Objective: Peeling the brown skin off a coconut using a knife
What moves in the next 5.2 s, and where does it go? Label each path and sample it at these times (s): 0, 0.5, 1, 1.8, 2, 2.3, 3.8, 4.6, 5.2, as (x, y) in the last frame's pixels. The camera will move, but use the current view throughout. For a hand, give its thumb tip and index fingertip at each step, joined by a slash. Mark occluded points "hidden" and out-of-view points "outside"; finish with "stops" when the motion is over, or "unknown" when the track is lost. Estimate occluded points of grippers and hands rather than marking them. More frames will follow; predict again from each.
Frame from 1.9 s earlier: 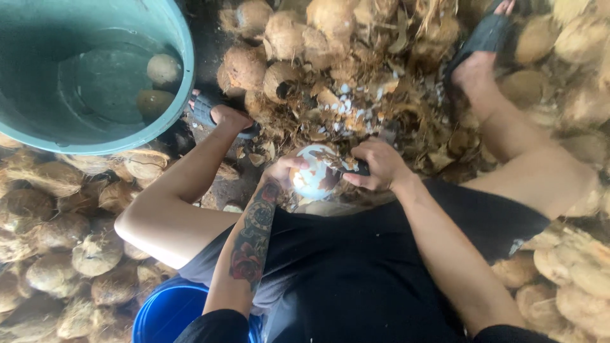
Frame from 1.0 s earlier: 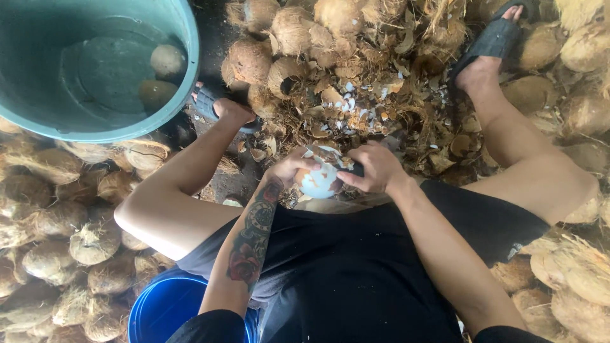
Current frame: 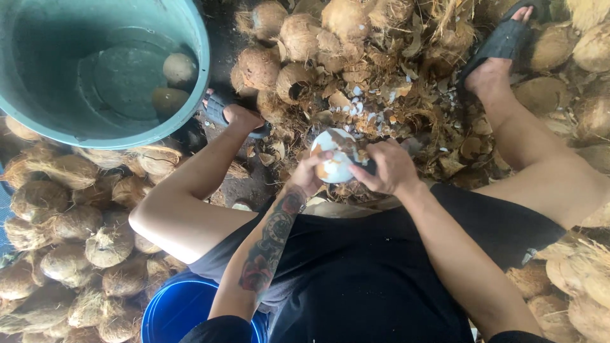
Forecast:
partly peeled white coconut: (334, 155) (335, 153) (329, 162) (330, 161) (328, 172) (333, 163) (332, 154) (330, 160) (335, 159)
black-handled knife: (355, 154) (351, 161) (403, 125) (357, 153) (383, 133) (346, 168) (346, 154) (378, 132) (352, 158)
left hand: (338, 152)/(341, 139) (331, 151)/(339, 146) (322, 166)/(331, 140) (326, 158)/(341, 136) (312, 179)/(338, 145) (328, 165)/(338, 143) (329, 149)/(329, 131) (325, 148)/(340, 129) (337, 156)/(340, 135)
right hand: (350, 172)/(365, 165) (353, 182)/(369, 167) (396, 133)/(408, 155) (355, 165)/(367, 168) (380, 151)/(383, 154) (343, 188)/(358, 179) (342, 172)/(361, 169) (377, 139)/(383, 162) (348, 173)/(366, 172)

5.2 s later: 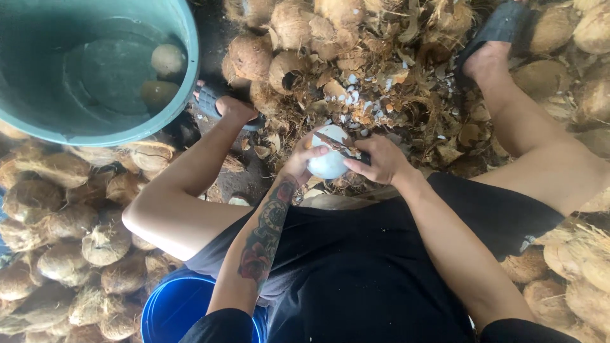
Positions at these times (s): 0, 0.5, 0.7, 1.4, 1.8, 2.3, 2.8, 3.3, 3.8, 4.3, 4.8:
black-handled knife: (346, 151) (356, 133) (337, 156) (353, 146) (345, 150) (349, 144) (345, 148) (337, 151) (358, 133) (337, 146) (366, 135)
left hand: (330, 149)/(333, 128) (318, 149)/(322, 123) (329, 141)/(327, 121) (319, 147)/(325, 130) (327, 152)/(332, 129) (318, 143)/(322, 125) (327, 165)/(334, 128) (323, 153)/(328, 123) (315, 154)/(323, 121) (330, 159)/(323, 122) (300, 164)/(313, 116)
right hand: (342, 166)/(360, 165) (352, 146)/(366, 156) (330, 176)/(350, 176) (348, 157)/(363, 167) (342, 163)/(356, 165) (342, 151)/(360, 167) (340, 159)/(358, 168) (328, 166)/(341, 170) (353, 142)/(366, 161) (339, 169)/(343, 165) (362, 141)/(369, 159)

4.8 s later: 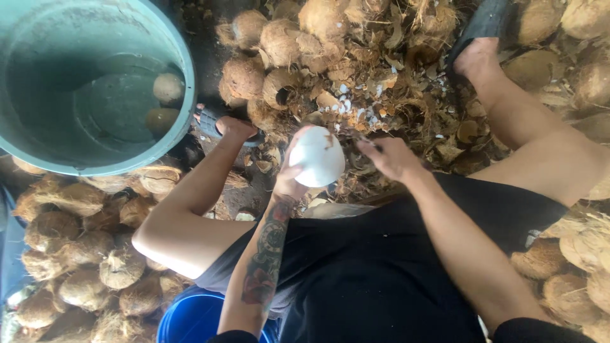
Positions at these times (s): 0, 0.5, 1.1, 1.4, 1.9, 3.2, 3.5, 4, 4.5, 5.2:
partly peeled white coconut: (316, 157) (320, 159) (317, 162) (319, 160) (319, 161) (311, 167) (302, 179) (309, 178) (323, 168) (324, 159)
black-handled knife: (364, 140) (328, 156) (348, 147) (332, 153) (340, 151) (341, 156) (364, 130) (341, 159) (343, 154) (339, 157)
left hand: (299, 173)/(309, 125) (319, 156)/(322, 140) (309, 158)/(323, 137) (319, 156)/(323, 139) (311, 160)/(321, 138) (296, 147)/(311, 152) (288, 163)/(311, 145) (294, 169)/(320, 153) (315, 155)/(332, 148) (325, 154)/(326, 134)
right hand: (360, 146)/(370, 163) (323, 170)/(345, 179) (343, 152)/(360, 170) (328, 169)/(350, 176) (335, 160)/(352, 168) (339, 171)/(355, 167) (364, 140)/(386, 160) (338, 165)/(351, 179) (333, 163)/(356, 182) (336, 173)/(353, 172)

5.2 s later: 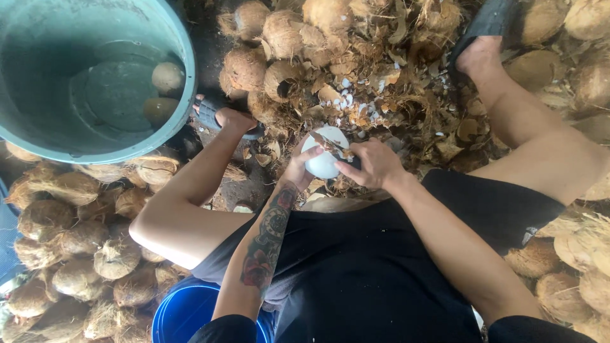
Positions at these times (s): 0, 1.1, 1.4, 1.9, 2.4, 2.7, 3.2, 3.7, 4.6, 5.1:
partly peeled white coconut: (325, 152) (317, 155) (315, 155) (308, 149) (319, 146) (316, 149) (318, 151) (313, 147) (318, 154) (321, 148)
black-handled knife: (339, 152) (348, 137) (337, 137) (349, 138) (334, 150) (343, 143) (336, 147) (370, 123) (359, 134) (332, 154)
left hand: (326, 147)/(327, 127) (293, 142)/(320, 125) (298, 138)/(319, 133) (277, 136)/(310, 129) (296, 138)/(315, 131) (290, 135)/(315, 127) (298, 138)/(320, 130) (291, 143)/(313, 128) (314, 162)/(320, 129) (316, 150)/(316, 127)
right hand: (336, 167)/(353, 167) (344, 148)/(356, 161) (334, 159)/(344, 161) (343, 137)/(353, 158) (328, 165)/(345, 169) (339, 150)/(348, 156) (329, 163)/(348, 166) (363, 126)/(381, 148) (356, 131)/(370, 154) (330, 170)/(349, 171)

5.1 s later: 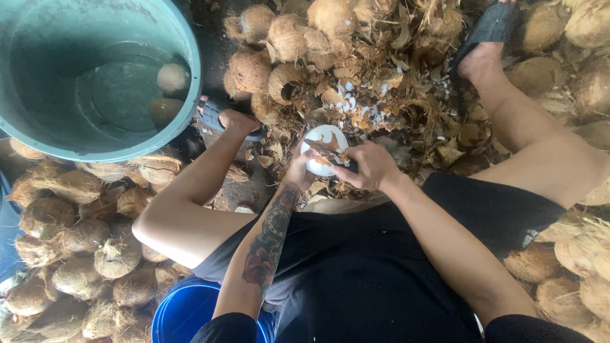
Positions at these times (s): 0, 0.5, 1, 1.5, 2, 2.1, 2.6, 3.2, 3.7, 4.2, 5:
black-handled knife: (335, 156) (349, 145) (335, 155) (377, 122) (338, 155) (340, 155) (342, 154) (363, 129) (353, 142) (336, 160) (351, 146)
left hand: (318, 152)/(319, 130) (320, 150)/(325, 129) (311, 142)/(323, 137) (318, 158)/(331, 141) (314, 151)/(327, 145) (314, 151)/(328, 148) (323, 152)/(329, 135) (317, 171)/(334, 131) (309, 150)/(325, 131) (317, 149)/(324, 137) (305, 137)/(316, 128)
right hand: (333, 172)/(351, 173) (345, 156)/(354, 158) (334, 174)/(351, 172) (377, 132)/(385, 149) (335, 171)/(349, 173) (337, 172)/(355, 170) (340, 168)/(354, 176) (364, 140)/(373, 158) (346, 153)/(360, 163) (333, 182)/(353, 179) (350, 170)/(348, 162)

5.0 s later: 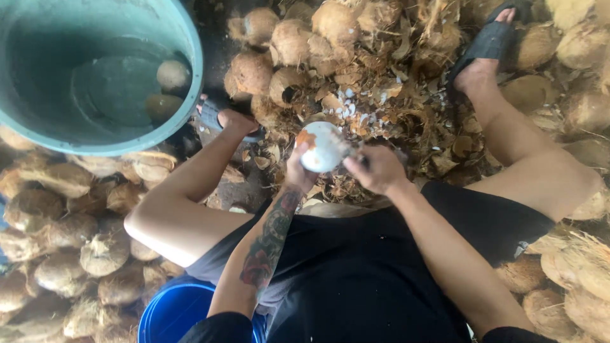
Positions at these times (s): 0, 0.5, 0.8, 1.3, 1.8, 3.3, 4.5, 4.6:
partly peeled white coconut: (319, 147) (317, 150) (317, 147) (317, 152) (321, 156) (327, 162) stops
black-handled knife: (350, 152) (354, 144) (344, 151) (345, 143) (342, 150) (342, 166) (341, 167) (336, 170)
left hand: (307, 141)/(317, 132) (301, 144)/(315, 138) (304, 140)/(315, 132) (305, 148)/(315, 138) (304, 151)/(322, 139) (319, 165)/(327, 135) (333, 178)/(334, 143) (337, 180)/(337, 141)
right hand: (348, 175)/(347, 167) (347, 148)/(359, 162) (344, 176)/(336, 164) (340, 150)/(353, 166) (337, 161)/(347, 171) (338, 181)/(352, 178) (340, 183)/(351, 181) (336, 187)/(351, 183)

